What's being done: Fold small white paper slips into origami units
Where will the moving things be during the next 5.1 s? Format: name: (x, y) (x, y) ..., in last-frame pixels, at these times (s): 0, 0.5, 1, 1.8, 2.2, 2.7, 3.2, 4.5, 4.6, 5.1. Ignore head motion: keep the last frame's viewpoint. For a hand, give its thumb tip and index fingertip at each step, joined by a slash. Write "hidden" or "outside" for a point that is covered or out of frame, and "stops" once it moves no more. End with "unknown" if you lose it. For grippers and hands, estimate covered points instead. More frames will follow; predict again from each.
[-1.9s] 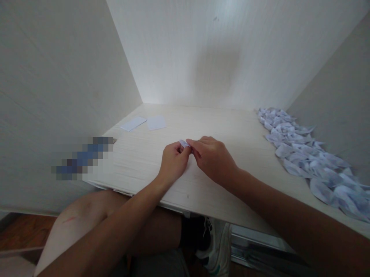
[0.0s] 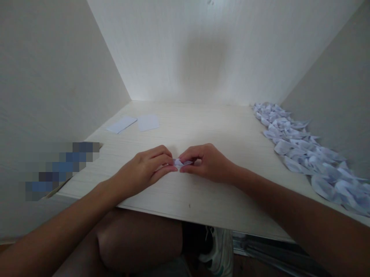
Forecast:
folded white paper origami unit: (180, 163) (178, 162) (177, 161) (177, 161) (177, 157) (175, 157) (175, 156) (175, 157) stops
left hand: (174, 168)/(173, 167) (174, 166)/(174, 164) (172, 165)/(172, 164) (172, 166)/(170, 165) (170, 163)/(171, 163) (167, 161)/(165, 159) (161, 158)/(165, 157) (169, 162)/(174, 156) (172, 162)/(176, 158) (176, 161)/(175, 163)
right hand: (180, 171)/(177, 165) (181, 164)/(178, 166) (182, 163)/(183, 165) (182, 164)/(182, 165) (186, 157)/(185, 161) (184, 157)/(185, 163) (184, 157)/(184, 163) (181, 161)/(176, 158) (180, 161)/(177, 160) (180, 160)/(183, 162)

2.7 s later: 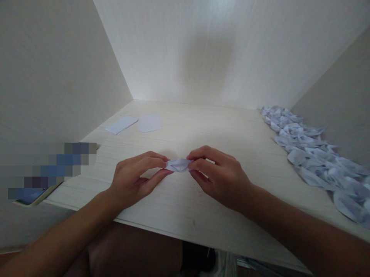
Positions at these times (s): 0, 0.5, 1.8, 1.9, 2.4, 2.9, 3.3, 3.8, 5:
left hand: (170, 169)/(168, 167) (163, 165)/(168, 164) (172, 170)/(178, 163) (175, 171)/(180, 166) (180, 169)/(179, 171) (182, 167)/(180, 155) (179, 163)/(176, 152) (175, 159)/(172, 150) (178, 165)/(182, 156)
right hand: (190, 165)/(190, 173) (190, 167)/(190, 173) (185, 169)/(180, 165) (185, 170)/(181, 168) (184, 168)/(187, 170) (182, 169)/(187, 161) (183, 169)/(188, 163) (185, 162)/(190, 157) (184, 162)/(190, 161)

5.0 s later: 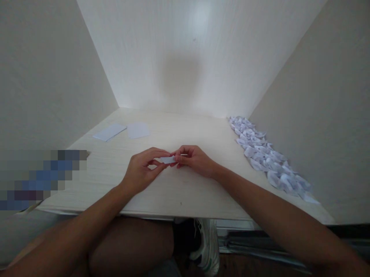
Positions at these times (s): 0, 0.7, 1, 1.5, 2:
folded white paper origami unit: (168, 160) (189, 169) hidden hidden hidden
left hand: (167, 163)/(171, 156) (173, 174)/(175, 155) (171, 177)/(175, 164) (161, 188)/(167, 176) (140, 208)/(147, 193)
right hand: (173, 160)/(176, 159) (193, 174)/(194, 171) (268, 189)/(262, 187) (235, 188)/(240, 194) (238, 188)/(235, 194)

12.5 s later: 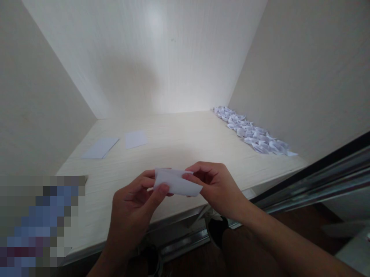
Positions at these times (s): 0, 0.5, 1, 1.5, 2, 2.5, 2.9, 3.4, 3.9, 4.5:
white square paper slip: (176, 182) (165, 174) (164, 176) (167, 179) (168, 181) (169, 183) (169, 184) stops
left hand: (167, 183)/(167, 190) (156, 175)/(148, 166) (161, 175)/(156, 168) (163, 177)/(157, 171) (166, 177)/(161, 172) (166, 180)/(160, 175) stops
right hand: (179, 174)/(181, 179) (175, 183)/(183, 171) (177, 173)/(182, 174) (177, 175)/(178, 166) (177, 176)/(178, 170) (177, 176)/(180, 173) (177, 178)/(175, 174) stops

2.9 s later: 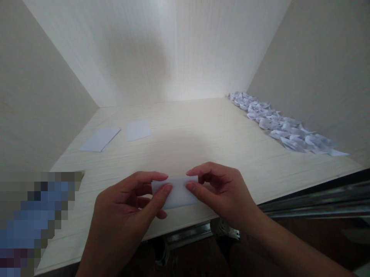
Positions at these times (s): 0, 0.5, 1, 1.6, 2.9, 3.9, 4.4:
white square paper slip: (176, 192) (177, 194) (177, 194) (177, 195) (178, 196) (180, 204) (181, 206)
left hand: (173, 186)/(166, 179) (174, 186)/(168, 180) (172, 188)/(168, 181) (172, 187)/(167, 180) (173, 185)/(167, 181) (176, 194)/(174, 188) (180, 194)/(173, 175)
right hand: (187, 184)/(183, 176) (186, 182)/(182, 175) (187, 185)/(182, 175) (187, 183)/(184, 176) (187, 183)/(185, 179) (179, 192)/(183, 202) (181, 193)/(185, 204)

